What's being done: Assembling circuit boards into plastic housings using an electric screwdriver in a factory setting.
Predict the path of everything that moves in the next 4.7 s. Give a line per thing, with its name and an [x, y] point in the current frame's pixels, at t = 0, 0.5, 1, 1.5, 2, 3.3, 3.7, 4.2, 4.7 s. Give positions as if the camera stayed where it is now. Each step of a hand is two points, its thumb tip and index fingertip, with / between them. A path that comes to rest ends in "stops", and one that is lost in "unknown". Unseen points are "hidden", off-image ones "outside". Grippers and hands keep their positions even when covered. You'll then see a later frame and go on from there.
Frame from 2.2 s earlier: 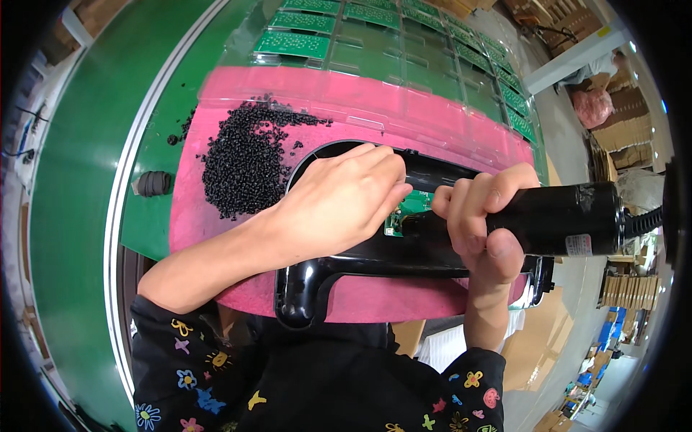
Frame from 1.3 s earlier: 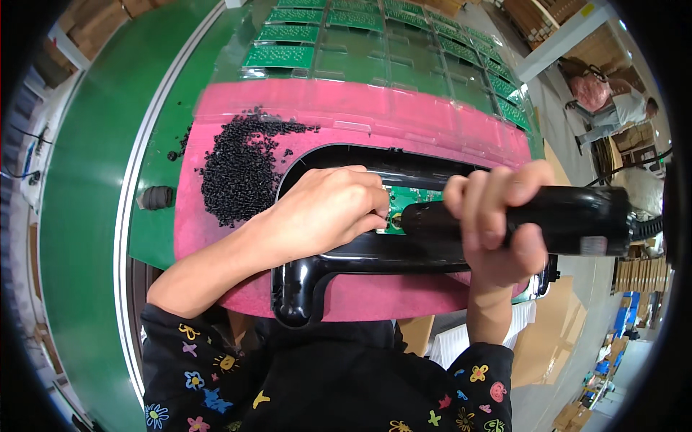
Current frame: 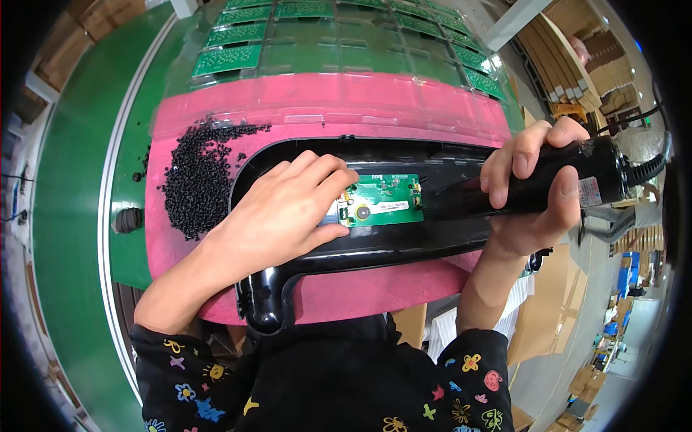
black electric screwdriver: [535, 184] [529, 168] [536, 184] [525, 170] [523, 177] [455, 164] [450, 113] [451, 121] [451, 121]
black plastic housing: [389, 224] [389, 224] [389, 224] [389, 224] [387, 222] [384, 219] [379, 218] [30, 186] [37, 217]
green circuit board: [382, 200] [381, 199] [380, 199] [379, 199] [380, 199] [366, 222] [362, 223] [17, 193] [28, 223]
black plastic housing: hidden hidden hidden hidden hidden [482, 298] [482, 298] [482, 298] [458, 286]
right hand: [574, 175]/[552, 125] [576, 176]/[548, 120] [579, 196]/[556, 134] [566, 192]/[530, 122] [564, 212]/[533, 145] [412, 228]/[415, 188] [434, 157]/[447, 120] [511, 251]/[524, 247] [440, 278]/[439, 281]

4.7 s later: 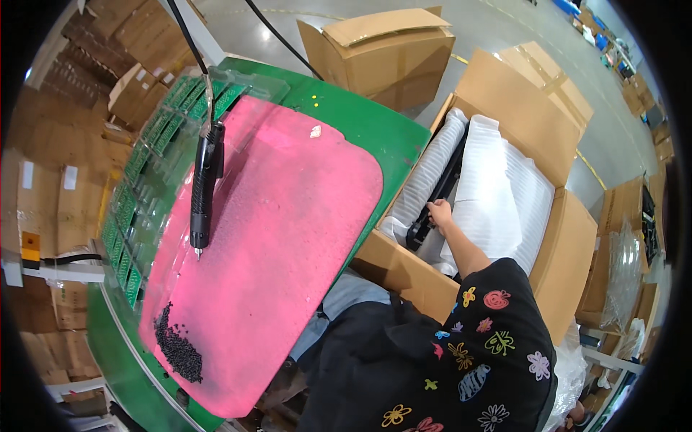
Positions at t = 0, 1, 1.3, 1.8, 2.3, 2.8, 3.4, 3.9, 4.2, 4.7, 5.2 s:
black plastic housing: [441, 192] [224, 320] [221, 318] [214, 306] [229, 282] stops
green circuit board: hidden [128, 301] [128, 301] [119, 292] [147, 306] [214, 305] [212, 291] [210, 291] [211, 290] [208, 288] [206, 287]
left hand: outside [214, 309]/[196, 291] [204, 300]/[193, 298] [190, 296]/[176, 298] [172, 315]/[133, 299] [231, 331]/[203, 301] [230, 319]/[198, 295] [228, 319]/[196, 295] [228, 320]/[197, 294] [227, 318]/[195, 293] [225, 316]/[192, 290]
right hand: [426, 202]/[429, 204] [332, 224]/[315, 233] [162, 288]/[144, 288] [145, 285]/[125, 278] [143, 256]/[133, 257] [262, 286]/[223, 256] [253, 266]/[220, 246] [253, 265]/[219, 245] [254, 265]/[221, 245] [252, 263]/[217, 243] [253, 262]/[213, 238]

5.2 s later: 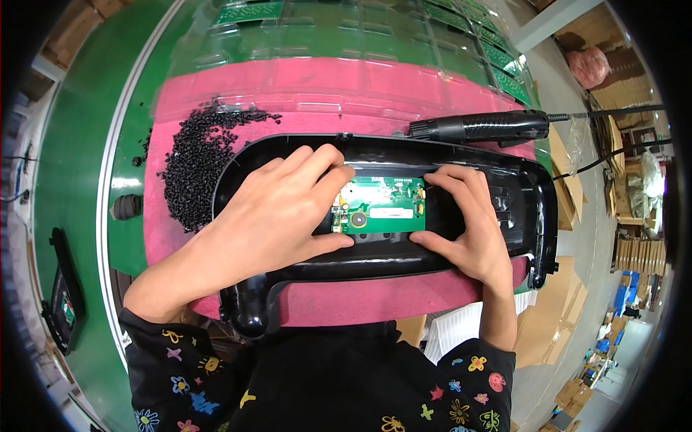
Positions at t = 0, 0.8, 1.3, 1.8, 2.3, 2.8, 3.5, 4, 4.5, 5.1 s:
black electric screwdriver: [479, 127] [488, 86] [516, 104] [517, 147] [519, 154] [520, 159] [512, 175] [540, 159] [527, 136] [515, 119]
green circuit board: [379, 204] [379, 191] [379, 191] [379, 191] [379, 191] [379, 191] [379, 191] [374, 183] stops
small black screws: hidden hidden [257, 102] [360, 162] [362, 164] [359, 172] [356, 191] hidden hidden hidden
left hand: [333, 234]/[348, 174] [237, 131]/[243, 115] [245, 105]/[243, 97] [339, 174]/[344, 152] [348, 176]/[345, 156] [340, 168]/[337, 153] [346, 198]/[353, 171] [327, 172]/[331, 161] [333, 207]/[339, 195] [321, 197]/[337, 188]
right hand: [421, 234]/[433, 177] [524, 64]/[562, 58] [548, 84]/[531, 49] [570, 152]/[549, 71] [580, 172]/[561, 82] [585, 184]/[573, 85] [539, 238]/[543, 84] [536, 151]/[532, 67] [493, 110]/[510, 78] [465, 99]/[482, 77]

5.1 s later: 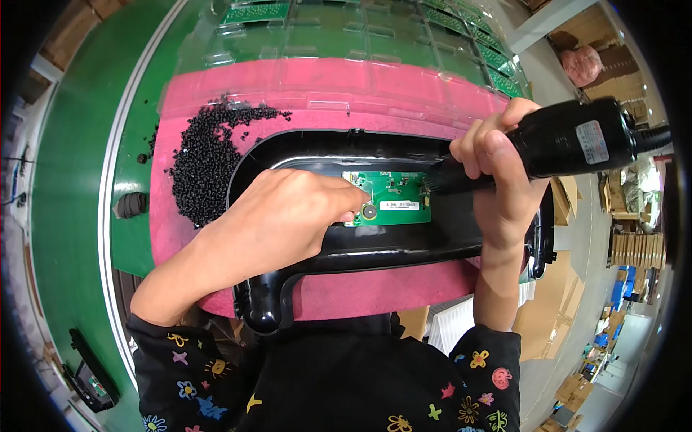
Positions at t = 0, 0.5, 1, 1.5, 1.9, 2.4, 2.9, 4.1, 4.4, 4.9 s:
black electric screwdriver: [530, 148] [543, 189] [528, 260] [521, 275] [502, 238] [448, 165] [462, 198] [440, 304] [385, 325] [406, 349]
small black screws: hidden hidden [373, 220] [369, 220] [365, 188] hidden hidden hidden hidden hidden
left hand: [336, 214]/[352, 204] [344, 211]/[351, 206] [368, 231]/[364, 218] [360, 231]/[357, 222] [349, 193]/[333, 196] [344, 201]/[334, 193] [347, 202]/[335, 195] [354, 192]/[330, 194] [351, 203]/[341, 192] [349, 223]/[344, 205]
right hand: [488, 133]/[504, 108] [487, 168]/[513, 136] [570, 283]/[578, 211] [551, 324]/[582, 232] [495, 263]/[528, 166] [469, 221]/[452, 68] [477, 256]/[458, 76] [467, 349]/[471, 163] [451, 366]/[421, 177] [506, 348]/[535, 147]

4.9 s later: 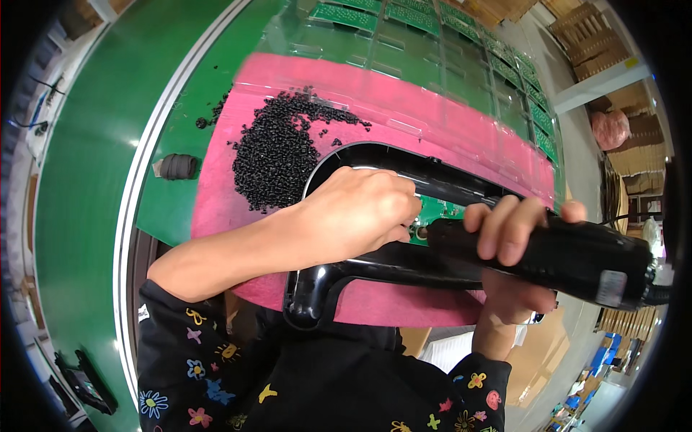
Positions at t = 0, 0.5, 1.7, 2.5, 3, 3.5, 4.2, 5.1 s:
black electric screwdriver: [541, 254] [545, 267] [563, 249] [543, 174] [520, 135] stops
black plastic housing: [422, 251] [422, 251] [422, 251] [439, 239] [448, 261] [126, 126] [88, 121] [66, 231]
green circuit board: [435, 216] [435, 216] [438, 225] [434, 225] [427, 248] [127, 101] hidden hidden
white foam sheet: [447, 352] [447, 352] [447, 352] [447, 352] [447, 352] [447, 352] [447, 352] [468, 351]
left hand: [399, 234]/[399, 217] [417, 251]/[414, 232] [403, 245]/[417, 227] [375, 171]/[391, 140] [381, 195]/[382, 184] [93, 225]/[87, 183] [75, 141]/[80, 137] [86, 115]/[81, 107]
right hand: [546, 321]/[568, 183] [584, 339]/[618, 213] [571, 292]/[554, 237] [582, 184]/[567, 169] [612, 255]/[632, 246] [605, 338]/[620, 339] [533, 329]/[543, 333] [510, 332]/[516, 334]

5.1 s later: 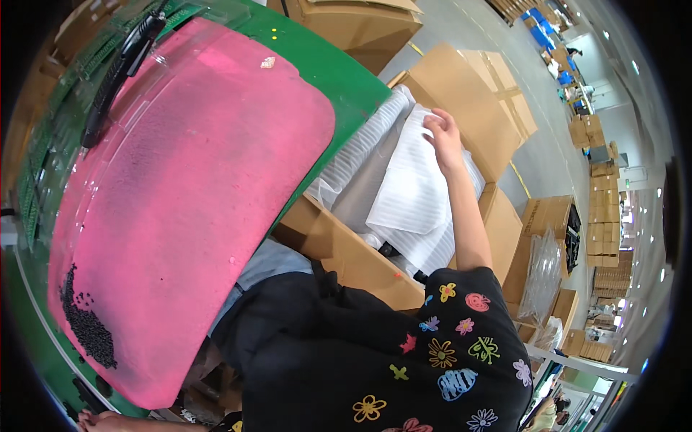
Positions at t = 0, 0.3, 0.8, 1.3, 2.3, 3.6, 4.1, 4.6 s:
black plastic housing: hidden hidden [429, 220] [429, 220] [480, 128] [102, 245] stops
white foam sheet: [416, 184] [418, 177] [449, 170] [534, 216] [534, 216] hidden hidden hidden
right hand: [424, 122]/[436, 113] [408, 191]/[427, 195] [479, 171]/[473, 172] [438, 179]/[447, 166] [483, 202]/[479, 177] [140, 53]/[126, 45] [151, 55]/[136, 46] [130, 50]/[119, 39]

